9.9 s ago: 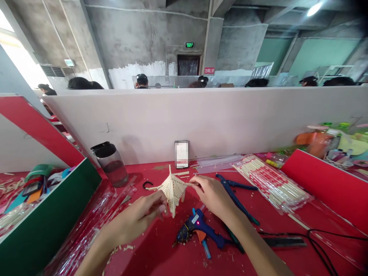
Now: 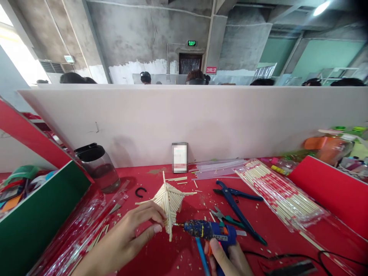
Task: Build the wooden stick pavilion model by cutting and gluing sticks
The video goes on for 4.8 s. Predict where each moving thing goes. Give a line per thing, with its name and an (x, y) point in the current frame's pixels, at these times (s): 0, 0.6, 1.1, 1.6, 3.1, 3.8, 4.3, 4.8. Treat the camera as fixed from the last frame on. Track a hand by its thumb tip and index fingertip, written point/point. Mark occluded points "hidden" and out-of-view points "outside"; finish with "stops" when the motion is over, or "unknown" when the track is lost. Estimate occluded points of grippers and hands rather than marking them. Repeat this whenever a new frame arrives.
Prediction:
blue hot glue gun: hidden hidden hidden hidden hidden (234, 202) (228, 208) (225, 210)
left hand: (160, 223)/(164, 233) (160, 225)/(164, 232) (160, 226)/(162, 233) (159, 225)/(162, 233) (159, 223)/(161, 232) (157, 223)/(162, 228) (155, 221)/(159, 229) (156, 223)/(158, 228)

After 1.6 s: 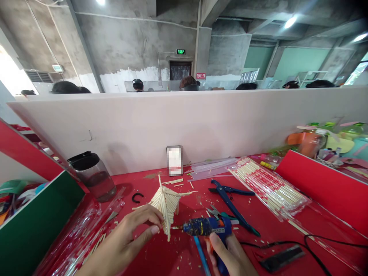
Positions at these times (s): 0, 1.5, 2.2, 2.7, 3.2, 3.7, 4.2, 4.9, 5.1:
blue hot glue gun: hidden hidden (227, 198) (223, 205) (221, 207) stops
short wooden stick piece: (162, 226) (159, 225) (158, 225) (156, 227) (157, 228) (165, 231) (168, 223) (169, 225) (169, 226)
left hand: (157, 226)/(160, 234) (157, 224)/(159, 233) (155, 224)/(160, 229) (153, 222)/(156, 230) (153, 224)/(156, 228) (164, 227)/(166, 235) (163, 220)/(166, 225) (165, 224)/(167, 228) (165, 223)/(168, 229)

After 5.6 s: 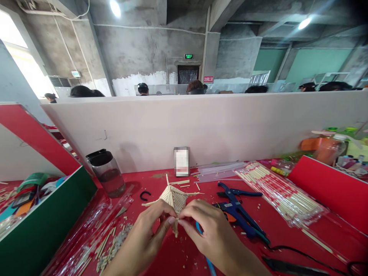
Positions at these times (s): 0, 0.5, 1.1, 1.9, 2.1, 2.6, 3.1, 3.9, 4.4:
short wooden stick piece: (177, 219) (169, 215) hidden hidden hidden hidden hidden hidden (166, 218)
left hand: (175, 216)/(175, 224) (169, 211)/(161, 221) (174, 215)/(161, 223) (174, 217)/(160, 223) (174, 216)/(161, 223) (173, 217)/(162, 223) (173, 217)/(162, 223) (174, 217)/(162, 222) (172, 218)/(160, 220)
right hand: (180, 219)/(179, 225) (186, 224)/(185, 229) (185, 222)/(185, 227) (183, 223)/(184, 226) (187, 220)/(186, 224) (182, 221)/(182, 225) (181, 223)/(182, 224) (181, 224)/(182, 225) (183, 221)/(179, 226)

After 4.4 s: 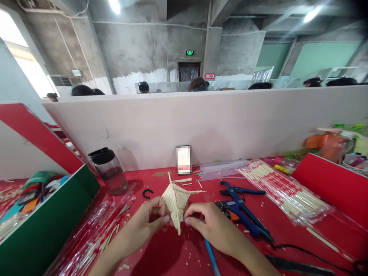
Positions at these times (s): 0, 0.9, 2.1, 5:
short wooden stick piece: (168, 215) (161, 214) hidden hidden
left hand: (175, 216)/(163, 218) (162, 217)/(155, 216) (121, 223)/(126, 220) outside
right hand: (186, 219)/(182, 224) (186, 222)/(181, 225) (191, 219)/(189, 224) (187, 255)/(183, 260)

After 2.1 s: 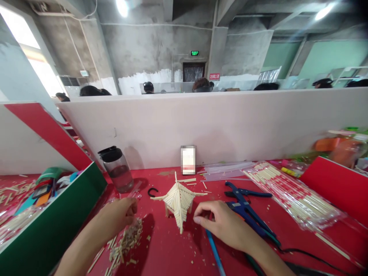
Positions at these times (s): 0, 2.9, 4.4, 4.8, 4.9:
left hand: (128, 219)/(133, 216) outside outside unknown
right hand: (197, 218)/(195, 223) (195, 252)/(192, 257) (189, 273)/(186, 252) (189, 265)/(187, 259) (190, 257)/(189, 260)

